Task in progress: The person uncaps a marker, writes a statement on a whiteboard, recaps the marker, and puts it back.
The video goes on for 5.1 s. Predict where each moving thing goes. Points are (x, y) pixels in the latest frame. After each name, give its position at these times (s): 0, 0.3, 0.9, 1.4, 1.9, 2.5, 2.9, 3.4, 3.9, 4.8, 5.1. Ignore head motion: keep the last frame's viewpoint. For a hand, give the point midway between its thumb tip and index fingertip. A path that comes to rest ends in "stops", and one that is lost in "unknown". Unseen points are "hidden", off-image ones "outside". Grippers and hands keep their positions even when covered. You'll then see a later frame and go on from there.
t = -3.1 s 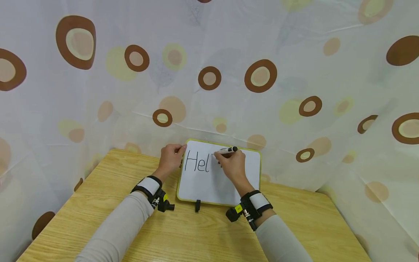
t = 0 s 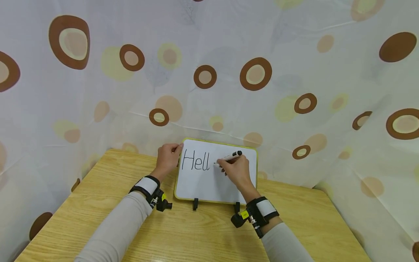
black and white whiteboard marker: (229, 157) (228, 158) (228, 157) (227, 157) (224, 161) (229, 159) (228, 157) (236, 156) (244, 159) stops
right hand: (223, 161) (222, 160) (222, 160) (221, 160) (219, 164) (223, 163) (221, 160) (228, 156) (237, 160) stops

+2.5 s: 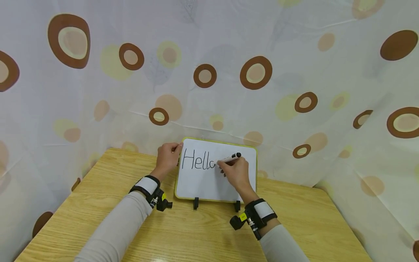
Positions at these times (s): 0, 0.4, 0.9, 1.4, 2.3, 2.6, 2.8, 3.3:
black and white whiteboard marker: (229, 159) (228, 156) (236, 155) (244, 158) (243, 158) (241, 158) stops
right hand: (223, 162) (221, 159) (228, 156) (237, 159) (237, 159) (235, 157) stops

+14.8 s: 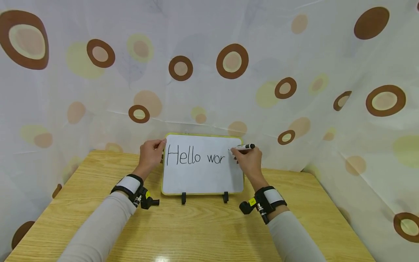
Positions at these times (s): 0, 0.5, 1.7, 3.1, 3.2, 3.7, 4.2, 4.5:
black and white whiteboard marker: (243, 148) (241, 148) (246, 156) (248, 150) stops
right hand: (237, 150) (236, 150) (240, 158) (242, 152) stops

